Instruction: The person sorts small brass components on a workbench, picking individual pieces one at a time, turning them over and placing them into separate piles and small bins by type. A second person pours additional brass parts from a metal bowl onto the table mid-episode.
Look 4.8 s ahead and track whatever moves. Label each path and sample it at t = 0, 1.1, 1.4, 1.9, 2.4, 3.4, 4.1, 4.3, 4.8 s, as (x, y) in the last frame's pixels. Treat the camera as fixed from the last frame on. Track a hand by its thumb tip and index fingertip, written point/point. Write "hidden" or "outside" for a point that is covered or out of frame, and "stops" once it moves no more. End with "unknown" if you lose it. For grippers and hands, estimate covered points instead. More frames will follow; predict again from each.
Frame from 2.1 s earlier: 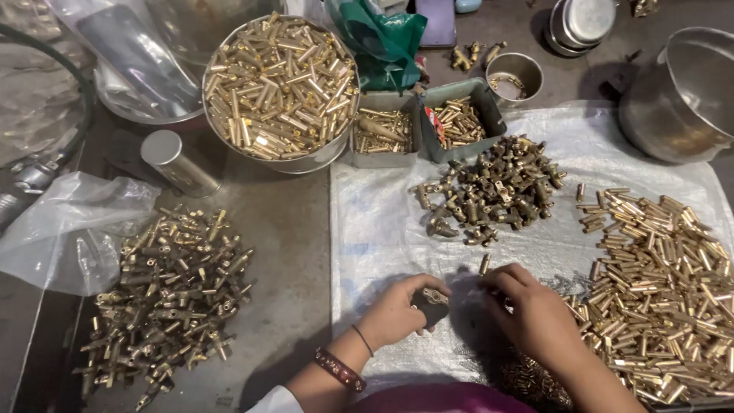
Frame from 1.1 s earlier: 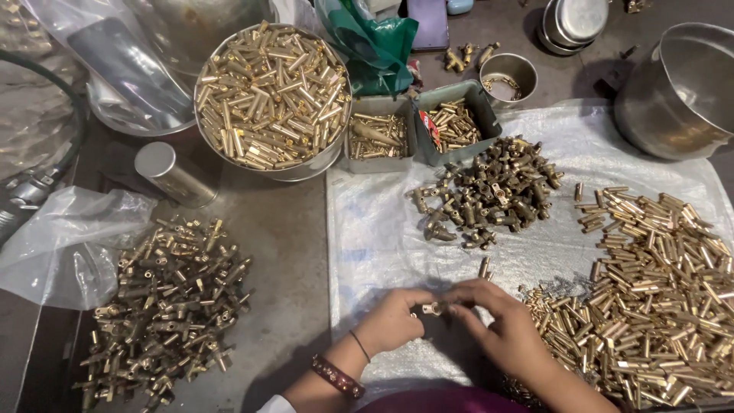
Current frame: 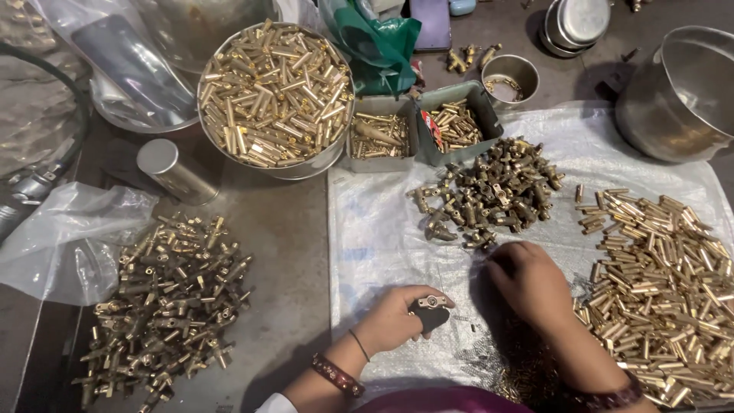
brass valve body: (431, 303) (435, 305) (433, 304) (431, 306) (415, 332) (417, 329) (417, 323) stops
left hand: (426, 322)/(453, 307) (424, 325)/(440, 318) (425, 323)/(440, 317) (422, 323)/(438, 318) (436, 305)/(438, 321) (438, 309)/(444, 320) (434, 295)/(439, 314) (437, 308)/(444, 314) (434, 293)/(438, 312)
right hand: (491, 268)/(497, 255) (455, 290)/(446, 286) (454, 293)/(444, 289) (446, 303)/(440, 294) (438, 325)/(431, 307) (522, 283)/(526, 268) (517, 298)/(521, 276) (537, 287)/(542, 269) (540, 294)/(537, 281)

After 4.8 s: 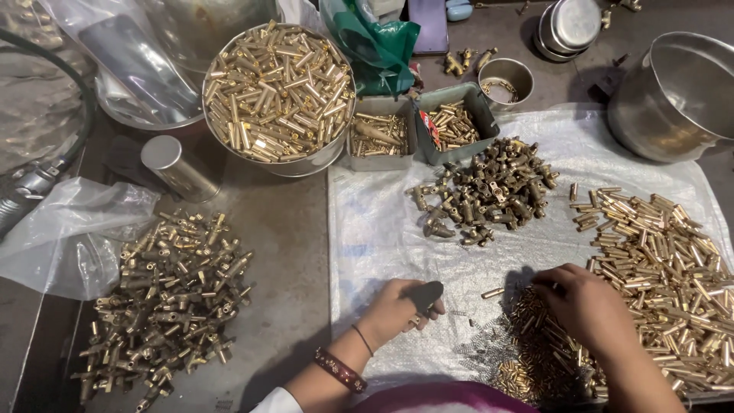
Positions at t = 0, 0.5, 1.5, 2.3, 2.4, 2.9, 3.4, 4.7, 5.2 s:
brass valve body: (420, 317) (415, 313) (412, 322) (405, 298) (407, 299) (406, 300) (416, 311) (412, 315) (411, 320)
left hand: (436, 290)/(440, 309) (423, 277)/(434, 308) (417, 290)/(431, 304) (404, 263)/(424, 275) (406, 267)/(422, 282) (408, 267)/(422, 290) (417, 275)/(432, 307) (409, 290)/(415, 291) (410, 295)/(416, 295)
right hand: (539, 292)/(536, 279) (521, 291)/(530, 275) (431, 314)/(436, 306) (476, 287)/(476, 275) (471, 297)/(468, 285) (461, 303)/(460, 291) (455, 299)/(460, 287) (433, 304)/(432, 294) (433, 307)/(433, 297)

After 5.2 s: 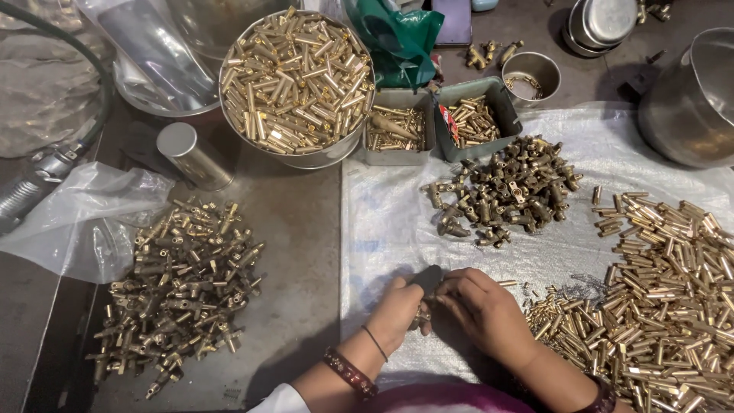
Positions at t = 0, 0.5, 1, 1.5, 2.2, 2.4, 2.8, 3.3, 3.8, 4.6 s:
brass valve body: (421, 314) (423, 316) (316, 281) hidden hidden hidden hidden hidden hidden hidden
handful of dark brass valve bodies: (452, 209) (452, 209) (452, 209) (452, 209) (452, 209) (452, 209) (464, 188) (491, 245) stops
left hand: (421, 289)/(427, 289) (429, 283)/(440, 291) (315, 252)/(325, 253) (209, 273)/(168, 246) (438, 311)/(448, 272) (438, 311)/(446, 277) (438, 308)/(449, 281) (435, 307)/(447, 283) (436, 281)/(445, 264) (463, 300)/(473, 306)
right hand: (444, 302)/(445, 292) (446, 304)/(452, 296) (467, 300)/(467, 293) (467, 293)/(466, 285) (470, 288)/(469, 280) (468, 250)/(471, 226) (428, 206)/(434, 185) (521, 241)/(525, 221) (522, 274)/(519, 258) (446, 224)/(452, 217)

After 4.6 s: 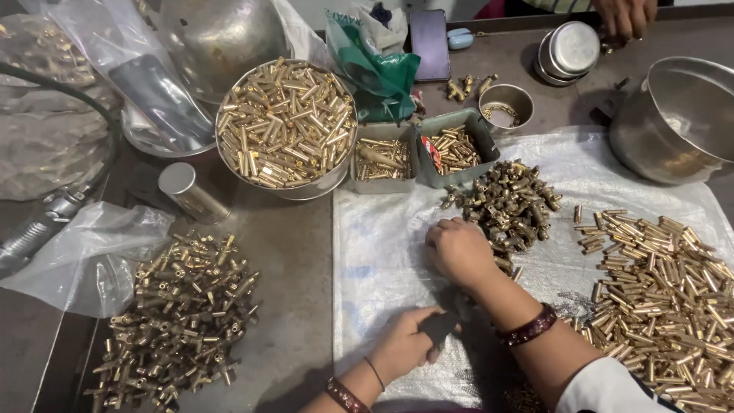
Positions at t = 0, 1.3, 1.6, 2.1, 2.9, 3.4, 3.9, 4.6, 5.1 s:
short brass spindle: hidden hidden hidden hidden hidden hidden (457, 317) (468, 294) (471, 308)
left hand: (446, 326)/(456, 332) (434, 337)/(456, 320) (436, 341)/(451, 328) (436, 335)/(454, 315) (432, 347)/(452, 320) (435, 342)/(450, 326) (436, 343)/(454, 320) (435, 341)/(459, 322) (439, 323)/(454, 332)
right hand: (428, 251)/(433, 245) (571, 289)/(586, 270) (572, 301)/(580, 288) (574, 313)/(573, 289) (466, 348)/(458, 331) (456, 332)/(458, 314) (468, 319)/(464, 307) (479, 298)/(474, 287) (477, 312)/(471, 297)

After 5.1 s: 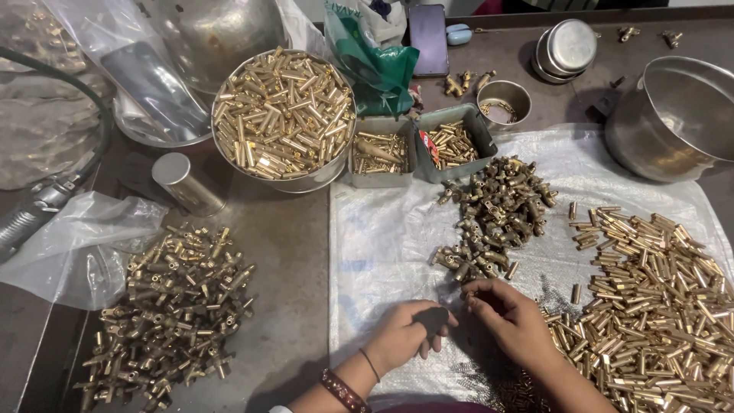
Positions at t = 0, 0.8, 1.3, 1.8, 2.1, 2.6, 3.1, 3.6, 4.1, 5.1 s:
short brass spindle: (469, 302) (450, 308) stops
left hand: (438, 316)/(452, 325) (440, 335)/(444, 317) (433, 338)/(449, 318) stops
right hand: (475, 305)/(468, 291) (461, 316)/(454, 301) (461, 314)/(455, 300) (457, 316)/(451, 301) stops

